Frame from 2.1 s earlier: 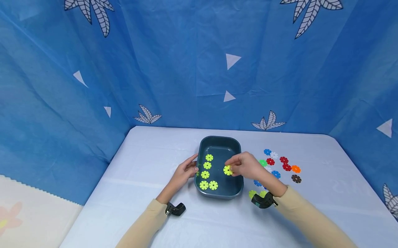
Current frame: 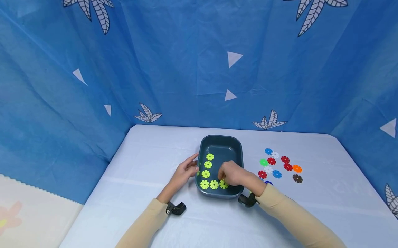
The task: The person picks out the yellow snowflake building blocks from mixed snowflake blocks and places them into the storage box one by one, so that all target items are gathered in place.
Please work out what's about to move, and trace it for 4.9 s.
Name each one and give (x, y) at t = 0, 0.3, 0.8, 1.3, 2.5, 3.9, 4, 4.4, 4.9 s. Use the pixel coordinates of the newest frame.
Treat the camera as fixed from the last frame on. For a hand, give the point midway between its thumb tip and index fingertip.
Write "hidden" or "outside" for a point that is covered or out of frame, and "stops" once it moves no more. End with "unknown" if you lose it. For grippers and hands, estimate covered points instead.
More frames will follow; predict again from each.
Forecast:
right hand: (222, 181) (223, 181) (222, 178) (221, 178) (267, 168) (286, 198) (286, 200) (287, 202) (286, 203)

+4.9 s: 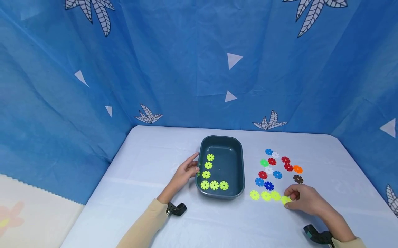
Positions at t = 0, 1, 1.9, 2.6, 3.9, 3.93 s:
yellow snowflake block: (286, 200) (286, 200) (281, 186) (261, 167) (220, 157) (220, 157)
right hand: (286, 203) (287, 204) (280, 186) (260, 165) (219, 155) (219, 155)

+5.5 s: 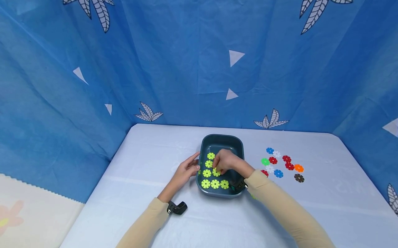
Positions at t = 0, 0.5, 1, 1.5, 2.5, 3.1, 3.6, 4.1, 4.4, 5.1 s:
right hand: (214, 171) (214, 173) (215, 174) (215, 174) (215, 169) (234, 157) (261, 167) (280, 181) (283, 187) (279, 192)

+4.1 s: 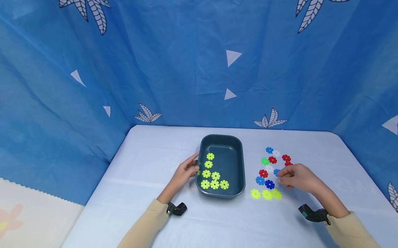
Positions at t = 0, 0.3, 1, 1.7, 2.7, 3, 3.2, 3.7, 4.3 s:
yellow snowflake block: (277, 194) (277, 194) (276, 194) (276, 193) (281, 191) (281, 191) (281, 191) (281, 189) (281, 186)
right hand: (279, 181) (282, 187) (278, 192) (277, 197) (280, 190) (280, 190) (280, 190) (280, 189) (280, 185)

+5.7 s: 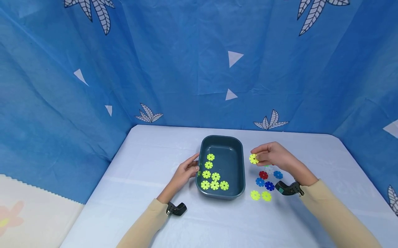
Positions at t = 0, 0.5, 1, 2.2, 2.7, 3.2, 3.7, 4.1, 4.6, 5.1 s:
yellow snowflake block: (254, 159) (233, 153) (221, 158) (218, 165) (216, 168) stops
right hand: (253, 156) (233, 151) (220, 156) (216, 164) (215, 165) (215, 165) (216, 163) (221, 157) (241, 154) (264, 158)

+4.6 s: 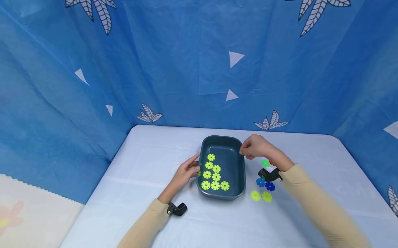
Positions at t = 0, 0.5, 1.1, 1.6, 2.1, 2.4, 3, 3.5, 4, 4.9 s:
right hand: (241, 154) (265, 159) (283, 179) (284, 187) (281, 190) (278, 193) (270, 195) stops

